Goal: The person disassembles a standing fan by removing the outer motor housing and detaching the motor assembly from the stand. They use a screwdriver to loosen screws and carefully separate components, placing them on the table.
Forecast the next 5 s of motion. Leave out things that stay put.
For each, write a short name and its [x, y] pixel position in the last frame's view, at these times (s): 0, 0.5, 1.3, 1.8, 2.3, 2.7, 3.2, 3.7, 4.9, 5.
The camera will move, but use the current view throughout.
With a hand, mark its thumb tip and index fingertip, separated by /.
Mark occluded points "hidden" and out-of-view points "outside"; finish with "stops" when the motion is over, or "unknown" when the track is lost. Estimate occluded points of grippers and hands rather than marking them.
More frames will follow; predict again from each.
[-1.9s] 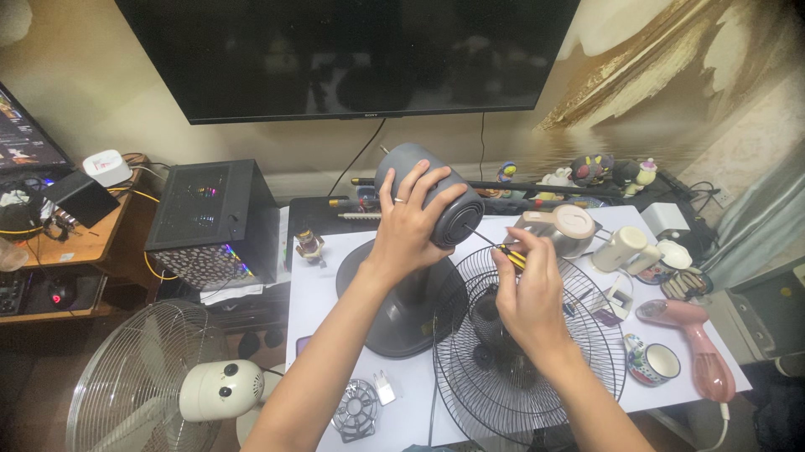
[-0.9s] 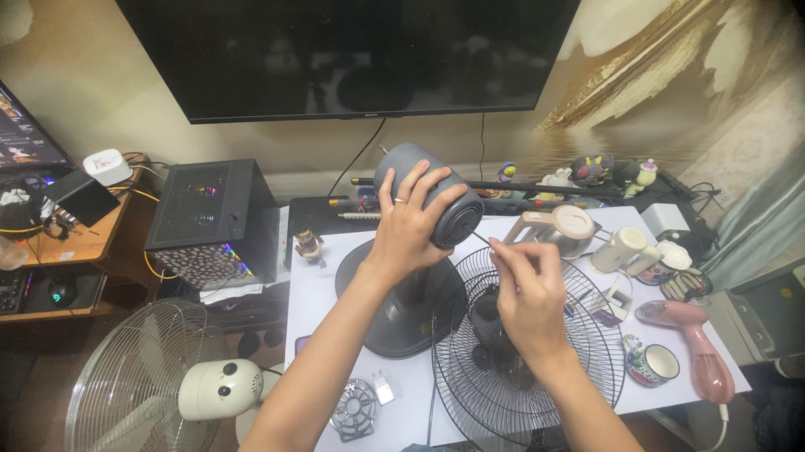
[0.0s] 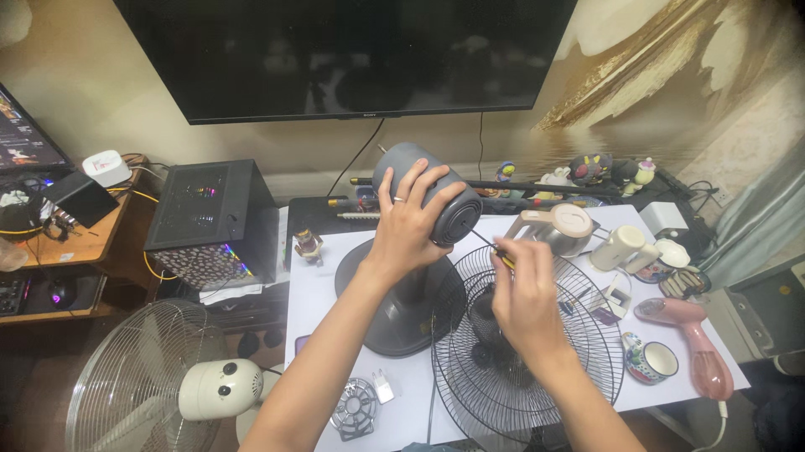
gray plastic fan motor housing: [429, 195] [429, 195] [430, 194] [433, 198] [445, 213] [461, 228] [489, 254] [498, 287] [478, 300] [478, 301]
yellow and black screwdriver: [502, 255] [504, 254] [500, 269] [500, 271] [518, 295] [537, 311] [591, 330] [600, 330] [597, 274] [554, 312]
left hand: [452, 240]/[460, 187] [455, 240]/[459, 188] [456, 243]/[463, 191] [457, 251]/[468, 198] [471, 269]/[477, 212] [488, 291]/[495, 227] [513, 319]/[520, 239] [534, 344]/[513, 252] [472, 296]/[440, 254] [460, 288]/[436, 253]
right hand: [498, 262]/[501, 241] [502, 262]/[517, 243] [490, 273]/[492, 260] [497, 283]/[501, 274] [509, 304]/[521, 297] [530, 317]/[546, 314] [584, 331]/[620, 326] [592, 326]/[627, 305] [586, 264]/[581, 278] [555, 281]/[544, 291]

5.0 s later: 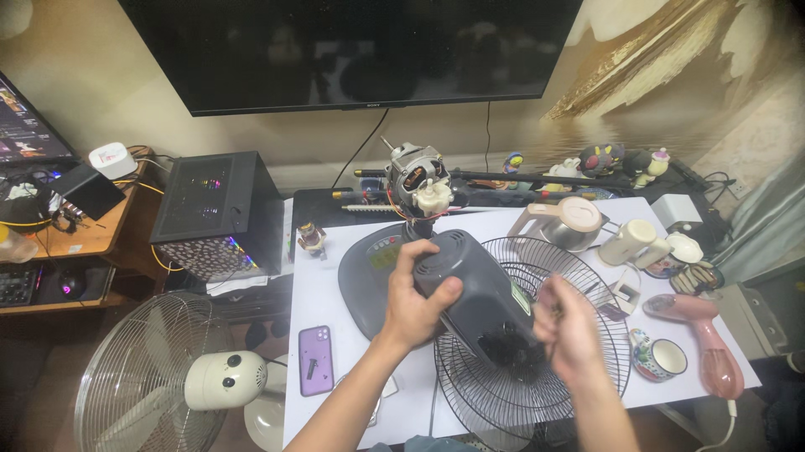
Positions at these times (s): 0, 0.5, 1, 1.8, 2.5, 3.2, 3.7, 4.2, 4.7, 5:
gray plastic fan motor housing: [478, 299] [473, 289] [459, 268] [438, 270] [444, 274] [438, 277] [434, 280] [429, 266] [425, 260] [434, 266]
yellow and black screwdriver: [557, 309] [509, 337] [483, 320] hidden hidden [438, 277] hidden hidden hidden hidden
left hand: [459, 286]/[436, 250] [413, 252]/[416, 240] [383, 235]/[412, 228] [368, 250]/[412, 243] [379, 256]/[402, 254] [373, 255]/[397, 257] [372, 260]/[411, 262] [365, 249]/[384, 249] [361, 248]/[378, 242] [365, 257]/[395, 251]
right hand: [559, 277]/[548, 288] [523, 314]/[484, 318] [465, 322]/[463, 302] [426, 287]/[441, 280] [440, 281]/[444, 271] [429, 287]/[429, 271] [434, 308]/[416, 273] [429, 303]/[409, 273] [437, 257]/[424, 257] [429, 317]/[410, 291]

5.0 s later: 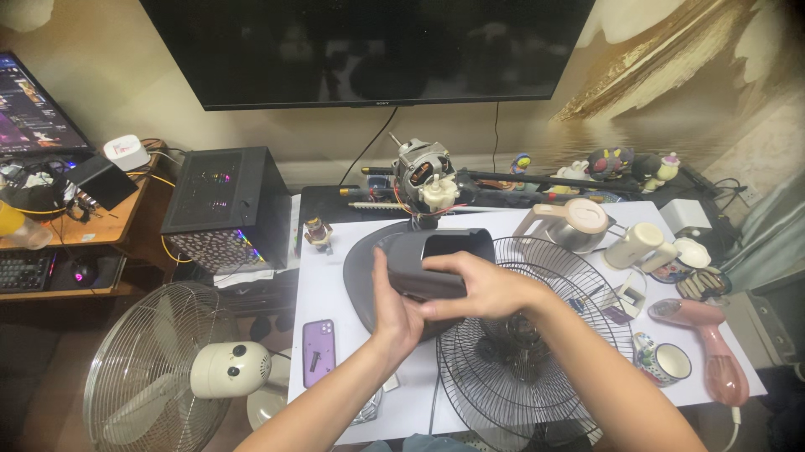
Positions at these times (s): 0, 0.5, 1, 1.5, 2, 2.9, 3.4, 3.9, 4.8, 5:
gray plastic fan motor housing: [440, 264] [453, 267] [463, 267] [488, 284] [488, 297] [491, 303] [453, 312] [446, 313] [335, 280] [328, 279]
yellow and black screwdriver: hidden hidden hidden hidden hidden hidden hidden [440, 344] [505, 348] [500, 356]
left hand: [372, 253]/[402, 248] [402, 274]/[422, 273] [391, 274]/[401, 279] [326, 315]/[323, 313] [315, 336]/[309, 336] [311, 321]/[307, 322] [383, 305]/[382, 287] [420, 343]/[415, 277] [341, 308]/[307, 271] [333, 306]/[300, 269]
right hand: [435, 315]/[416, 288] [442, 306]/[428, 292] [452, 306]/[444, 292] [477, 320]/[469, 297] [478, 330]/[466, 306] [481, 333]/[473, 307] [450, 354]/[438, 329] [456, 365]/[425, 335] [480, 346]/[488, 348] [471, 352]/[482, 356]

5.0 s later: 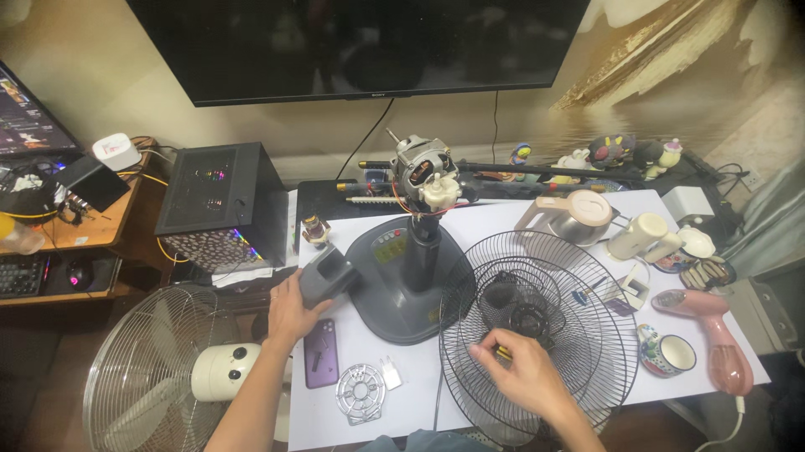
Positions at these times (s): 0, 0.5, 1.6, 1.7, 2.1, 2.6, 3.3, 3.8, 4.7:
gray plastic fan motor housing: [326, 277] [324, 279] [319, 279] [318, 279] [314, 273] stops
yellow and black screwdriver: [501, 352] [508, 354] [503, 353] [503, 353] [505, 348] [505, 348] [507, 348] [508, 347] [529, 282]
left hand: [331, 304]/[297, 268] [322, 308]/[301, 268] [326, 299]/[284, 281] [327, 295]/[283, 281] [320, 287]/[279, 285] [314, 285]/[278, 280] [306, 284]/[274, 278] [303, 277]/[276, 273] [396, 244]/[355, 206]
right hand: [472, 349]/[483, 352] [481, 350]/[490, 359] [477, 351]/[483, 354] [476, 349]/[482, 351] [480, 349]/[484, 342] [481, 350]/[485, 343] [482, 349]/[488, 340] [484, 347]/[488, 337] [522, 284]/[529, 278]

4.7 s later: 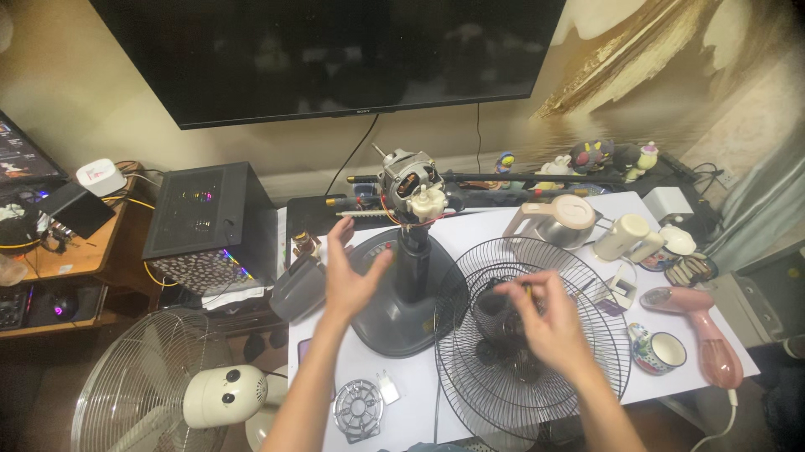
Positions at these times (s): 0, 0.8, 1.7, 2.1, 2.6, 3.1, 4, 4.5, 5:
yellow and black screwdriver: [522, 288] [521, 139] [476, 142] stops
left hand: [389, 255]/[347, 219] [439, 249]/[406, 217] [439, 253]/[402, 219] stops
right hand: [515, 289]/[521, 284] [533, 112]/[530, 98] [471, 133]/[472, 117] [462, 139]/[472, 123] [466, 132]/[477, 120] [465, 135]/[477, 123] [460, 134]/[456, 121] [468, 131]/[479, 112] [462, 128]/[476, 116]

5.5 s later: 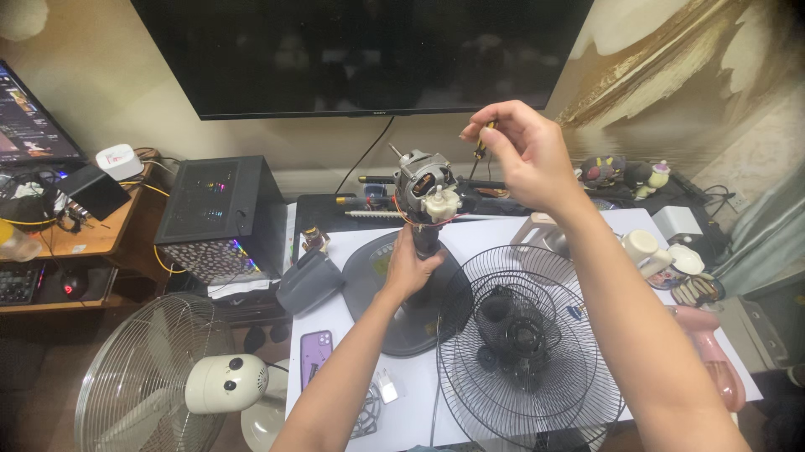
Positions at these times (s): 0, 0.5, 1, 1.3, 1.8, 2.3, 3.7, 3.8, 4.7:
right hand: [484, 132]/[477, 122] [474, 134]/[475, 114] [483, 130]/[476, 117] [466, 145]/[473, 115] [476, 134]/[478, 117] [479, 135]/[478, 118] [467, 139]/[468, 112] [466, 140]/[469, 112] [486, 129]/[474, 111]

